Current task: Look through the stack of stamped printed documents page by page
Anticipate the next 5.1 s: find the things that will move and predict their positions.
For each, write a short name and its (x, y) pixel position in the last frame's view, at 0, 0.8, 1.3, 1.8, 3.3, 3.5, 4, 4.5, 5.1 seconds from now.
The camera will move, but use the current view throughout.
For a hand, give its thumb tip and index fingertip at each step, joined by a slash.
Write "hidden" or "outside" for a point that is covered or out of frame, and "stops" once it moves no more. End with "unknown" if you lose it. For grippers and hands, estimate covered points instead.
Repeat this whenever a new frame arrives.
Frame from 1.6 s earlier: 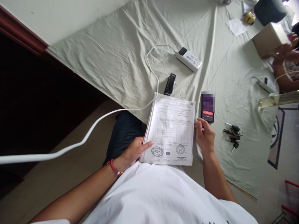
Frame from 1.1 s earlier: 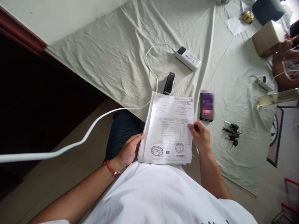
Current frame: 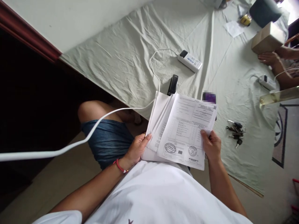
stack of stamped printed documents: (181, 129) (174, 127) (174, 126) (177, 126) (174, 128) (182, 131) (186, 131) (179, 129) (177, 130)
left hand: (154, 135)/(153, 139) (148, 136)/(149, 137) (147, 135)/(146, 137) (147, 135)/(141, 128) (151, 138)/(147, 142) (149, 137)/(145, 140) (148, 138)/(145, 142) (150, 140)/(151, 140) (152, 142)/(145, 144)
right hand: (202, 131)/(200, 129) (196, 128)/(195, 126) (196, 126)/(195, 125) (199, 128)/(199, 124) (194, 127)/(194, 126) (202, 130)/(202, 127) (208, 131)/(208, 127) (197, 129)/(196, 125) (197, 129)/(196, 126)

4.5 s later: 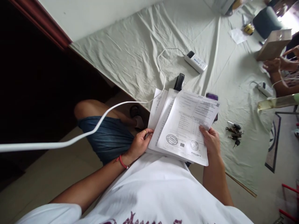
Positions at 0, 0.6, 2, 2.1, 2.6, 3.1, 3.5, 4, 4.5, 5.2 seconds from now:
stack of stamped printed documents: (183, 126) (181, 126) (180, 127) (180, 127) (180, 128) (189, 129) (187, 129) (185, 129) (182, 128) (177, 125)
left hand: (155, 133)/(154, 134) (156, 136)/(149, 138) (155, 135)/(151, 138) (155, 135)/(151, 137) (156, 134)/(151, 137) (155, 134)/(151, 137) (156, 134)/(152, 136) (156, 134)/(151, 132) (155, 132)/(154, 128) (156, 132)/(157, 129)
right hand: (200, 126)/(199, 123) (200, 126)/(198, 124) (200, 128)/(199, 125) (200, 127)/(199, 125) (198, 128)/(198, 126) (210, 131)/(209, 128) (206, 131)/(206, 128) (205, 130)/(204, 128) (201, 128)/(201, 125) (198, 123)/(197, 126)

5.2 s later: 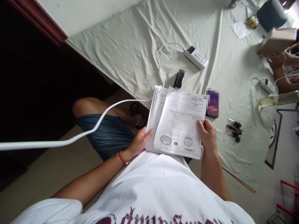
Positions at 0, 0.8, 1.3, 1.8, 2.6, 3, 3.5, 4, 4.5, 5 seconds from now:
stack of stamped printed documents: (177, 123) (173, 122) (172, 121) (181, 130) (256, 72) (225, 109) (216, 100) (198, 95) (182, 118) (181, 120)
left hand: (155, 130)/(156, 127) (156, 130)/(156, 126) (161, 134)/(162, 133) (167, 140)/(169, 139) (183, 108)/(180, 100) (184, 112)/(181, 106) (183, 107)/(179, 101) unknown
right hand: (198, 121)/(197, 123) (192, 120)/(192, 124) (191, 120)/(192, 119) (197, 122)/(196, 119) (228, 105)/(239, 90) (207, 116)/(211, 104) (203, 110)/(205, 104) (208, 111)/(204, 108) (196, 121)/(189, 121) (200, 120)/(193, 117)

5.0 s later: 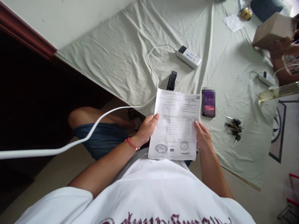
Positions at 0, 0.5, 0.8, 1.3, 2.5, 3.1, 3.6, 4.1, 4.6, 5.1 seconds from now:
stack of stamped printed documents: (176, 123) (181, 121) (182, 123) (181, 124) (177, 126) (179, 123) (180, 123) (181, 124) stops
left hand: (161, 113)/(165, 120) (159, 92)/(168, 96) (160, 95)/(171, 98) (170, 105)/(172, 87) (159, 99)/(159, 100) (161, 94)/(162, 92) (163, 90)/(164, 88) (168, 94)/(176, 87) (163, 94)/(175, 88) (163, 93)/(174, 89)
right hand: (195, 121)/(189, 119) (200, 126)/(194, 120) (201, 127)/(193, 123) (202, 127)/(193, 122) (194, 122)/(188, 123) (194, 116)/(190, 119) stops

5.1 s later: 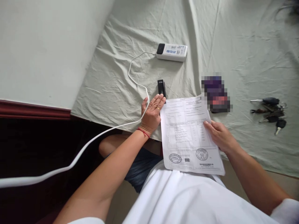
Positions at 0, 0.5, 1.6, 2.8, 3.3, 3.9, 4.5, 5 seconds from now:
stack of stamped printed documents: (190, 134) (190, 135) (178, 112) (176, 121) (177, 120) (178, 120) (185, 111) (184, 113)
right hand: (202, 122)/(196, 124) (202, 123)/(196, 125) (198, 106)/(188, 105) unknown

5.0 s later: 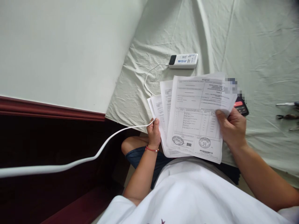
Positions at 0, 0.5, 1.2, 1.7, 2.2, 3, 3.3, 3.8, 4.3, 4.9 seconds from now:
stack of stamped printed documents: (193, 118) (192, 118) (192, 118) (192, 118) (192, 119) (187, 126) stops
left hand: (157, 118)/(161, 117) (157, 118)/(160, 117) (157, 118)/(160, 117) (157, 119)/(160, 117) (157, 119)/(160, 117) (157, 119)/(161, 120) (158, 119)/(160, 120) (159, 119)/(160, 118) (158, 122)/(158, 120) (162, 122)/(161, 118)
right hand: (217, 111)/(216, 107) (216, 112)/(215, 107) (217, 112)/(216, 108) (217, 112)/(216, 107) (216, 112)/(215, 107) (206, 117)/(208, 116) (204, 117)/(207, 118) unknown

